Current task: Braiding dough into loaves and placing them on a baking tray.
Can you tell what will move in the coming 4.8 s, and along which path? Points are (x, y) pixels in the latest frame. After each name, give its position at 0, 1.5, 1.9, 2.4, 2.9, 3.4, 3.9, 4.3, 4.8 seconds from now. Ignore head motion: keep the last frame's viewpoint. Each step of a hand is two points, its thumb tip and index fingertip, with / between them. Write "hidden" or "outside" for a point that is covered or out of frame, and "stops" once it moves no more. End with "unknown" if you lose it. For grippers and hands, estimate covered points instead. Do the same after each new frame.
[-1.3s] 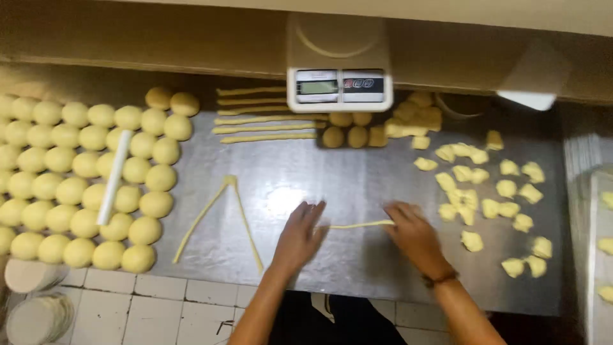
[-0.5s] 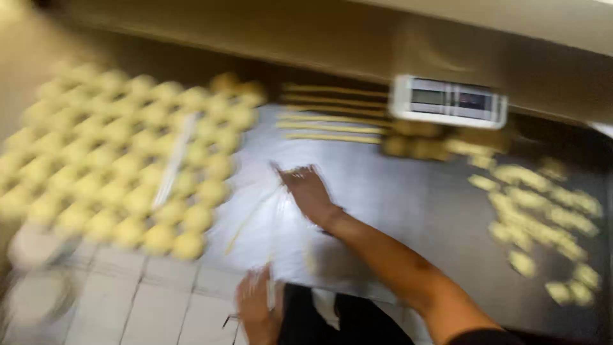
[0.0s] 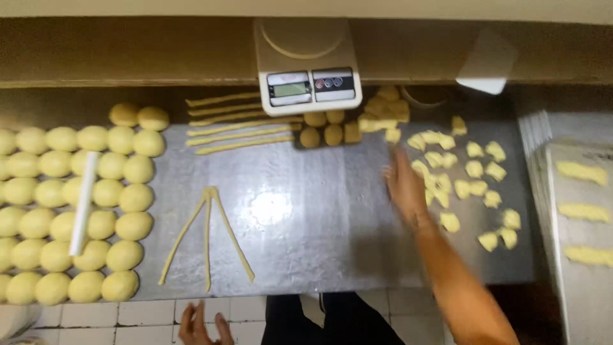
three-strand dough braid: hidden (356, 214) (278, 215) stops
dough piece rolled into a strand: (417, 142) (417, 142) (417, 142) (415, 140) (383, 180) (350, 221) (368, 235) (373, 261) (362, 218)
left hand: (223, 314)/(206, 302) (322, 216)/(327, 195) (267, 260)/(257, 239) (255, 298)/(247, 281) (303, 294)/(292, 274) (350, 236)/(344, 217) (343, 243)/(343, 234) (378, 266)/(367, 237) (330, 234)/(330, 210)
right hand: (383, 181)/(391, 157) (388, 209)/(383, 200) (293, 183)/(288, 176) (404, 149)/(415, 126) (367, 281)/(377, 244) (348, 209)/(354, 184) (398, 236)/(394, 224) (378, 271)/(373, 239) (392, 209)/(390, 208)

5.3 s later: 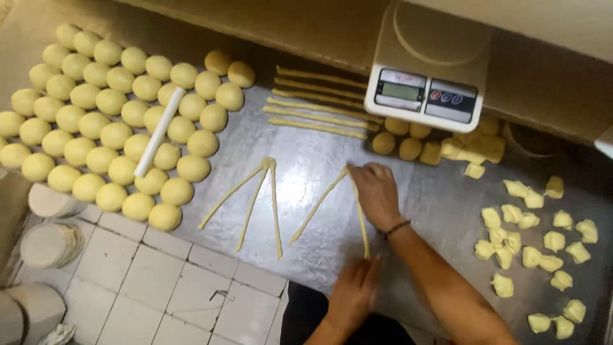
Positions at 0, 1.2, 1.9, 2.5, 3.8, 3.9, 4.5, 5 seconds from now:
dough piece rolled into a strand: (486, 249) (427, 249) (440, 253) (425, 280) (332, 209) (333, 210) (337, 217) (337, 217)
dough piece rolled into a strand: (503, 285) (503, 285) (503, 285) (503, 285) (503, 285) (503, 285) (489, 279) (447, 249)
left hand: (375, 281)/(374, 254) (358, 287)/(356, 265) (410, 254)/(421, 245) (428, 281)/(426, 251) (333, 257)/(329, 238) (333, 271)/(329, 252) (334, 289)/(325, 266) (431, 264)/(438, 235)
right hand: (353, 182)/(347, 167) (420, 225)/(451, 202) (464, 273)/(461, 258) (418, 286)/(432, 258) (348, 175)/(342, 161) (349, 182)/(344, 166) (481, 288)/(507, 274) (453, 207)/(481, 184)

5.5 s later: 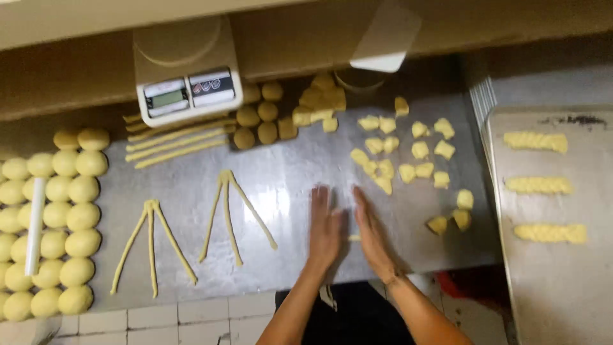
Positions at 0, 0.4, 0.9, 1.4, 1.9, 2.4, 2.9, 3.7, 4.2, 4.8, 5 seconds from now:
dough piece rolled into a strand: (352, 238) (339, 216) (311, 212) (298, 207) stops
dough piece rolled into a strand: (438, 225) (438, 225) (438, 225) (438, 225) (403, 218) (370, 211) (378, 235) (379, 226) (334, 202) stops
dough piece rolled into a strand: (370, 123) (370, 123) (370, 123) (370, 123) (370, 123) (370, 123) (370, 123) (370, 123) (370, 123) (363, 123) (401, 181)
left hand: (339, 221)/(330, 197) (337, 201)/(329, 177) (293, 248)/(283, 223) (293, 287)/(283, 264) (305, 273)/(295, 251) (359, 243)/(359, 220) (353, 239)/(349, 222) (339, 235)/(344, 206) (367, 244)/(357, 223) (338, 262)/(332, 240) (327, 259)/(319, 236)
right hand: (355, 217)/(351, 197) (335, 208)/(333, 184) (338, 192)/(332, 182) (369, 194)/(370, 164) (363, 268)/(385, 236) (377, 190)/(395, 164) (403, 247)/(411, 226) (420, 235)/(419, 225) (318, 171)/(306, 162) (365, 129)/(368, 97) (399, 196)/(406, 176)

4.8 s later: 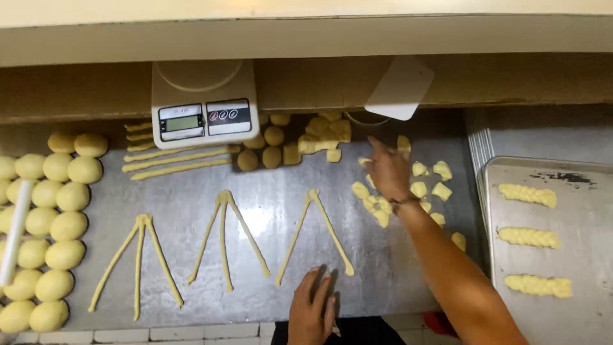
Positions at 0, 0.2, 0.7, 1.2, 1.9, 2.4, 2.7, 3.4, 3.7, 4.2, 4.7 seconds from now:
three-strand dough braid: (138, 263) (138, 263) (138, 263) (138, 263) (138, 263) (138, 263) (138, 263) (138, 263) (138, 263) (115, 243) (145, 230)
dough piece rolled into a strand: (368, 162) (401, 223) (385, 279) (404, 257) (362, 305) (363, 298) (363, 305) (323, 241) stops
left hand: (334, 301)/(330, 277) (323, 297)/(317, 273) (335, 284)/(334, 258) (387, 273)/(400, 246) (368, 332)/(348, 297) (348, 317)/(330, 279) (334, 319)/(327, 285) (293, 329)/(293, 308) (110, 315)/(90, 298) (51, 255)/(45, 246) (149, 265)/(148, 253)
right hand: (369, 168)/(374, 138) (398, 238)/(406, 219) (375, 270)/(403, 246) (415, 228)/(434, 205) (364, 329)/(379, 294) (394, 309)/(407, 278) (398, 291)/(397, 284) (314, 192)/(315, 192) (217, 273)/(227, 270) (99, 289)/(130, 250) (179, 214)/(185, 216)

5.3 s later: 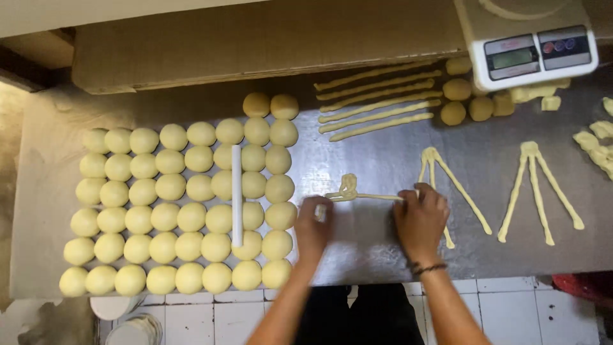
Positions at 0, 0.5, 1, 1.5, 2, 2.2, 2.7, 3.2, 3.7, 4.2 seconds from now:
three-strand dough braid: (347, 192) (347, 196) (347, 194) (346, 199) (346, 199) (345, 199) (345, 199) (347, 201) (337, 207) (522, 221)
left hand: (336, 211)/(335, 207) (313, 208)/(311, 196) (316, 228)/(308, 218) (370, 235)/(369, 227) (336, 226)/(337, 225) (348, 235)/(346, 225) (345, 233)/(344, 225) (355, 247)/(348, 223) (343, 237)/(330, 234) (515, 241)/(502, 207)
right hand: (395, 205)/(399, 196) (342, 230)/(351, 212) (355, 222)/(359, 215) (372, 216)/(374, 211) (364, 228)/(364, 220) (355, 229)/(351, 221) (394, 236)/(384, 224) (444, 224)/(434, 218) (340, 193)/(339, 189) outside

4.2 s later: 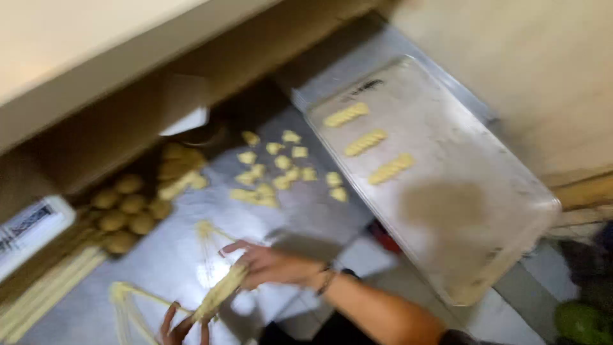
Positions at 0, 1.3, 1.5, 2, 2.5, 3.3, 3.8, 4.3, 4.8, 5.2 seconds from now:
three-strand dough braid: (220, 291) (418, 197) (418, 197) hidden hidden hidden hidden hidden hidden hidden
three-strand dough braid: (129, 311) (129, 311) (129, 311) (113, 319) (119, 298) (128, 301) (132, 301) (129, 308) (129, 306) (136, 305)
left hand: (235, 305)/(199, 292) (286, 301)/(275, 289) outside outside outside/(92, 329) outside (147, 342)/(136, 324) (101, 344)/(100, 339) outside/(116, 338) (139, 339)/(138, 336)
right hand: (245, 287)/(231, 272) (405, 202)/(402, 187) (284, 287)/(276, 278) outside/(126, 321) (140, 265)/(140, 255) (140, 305)/(138, 302) (175, 289)/(179, 283) (131, 338)/(128, 334) (125, 337)/(121, 334) (149, 325)/(151, 317)

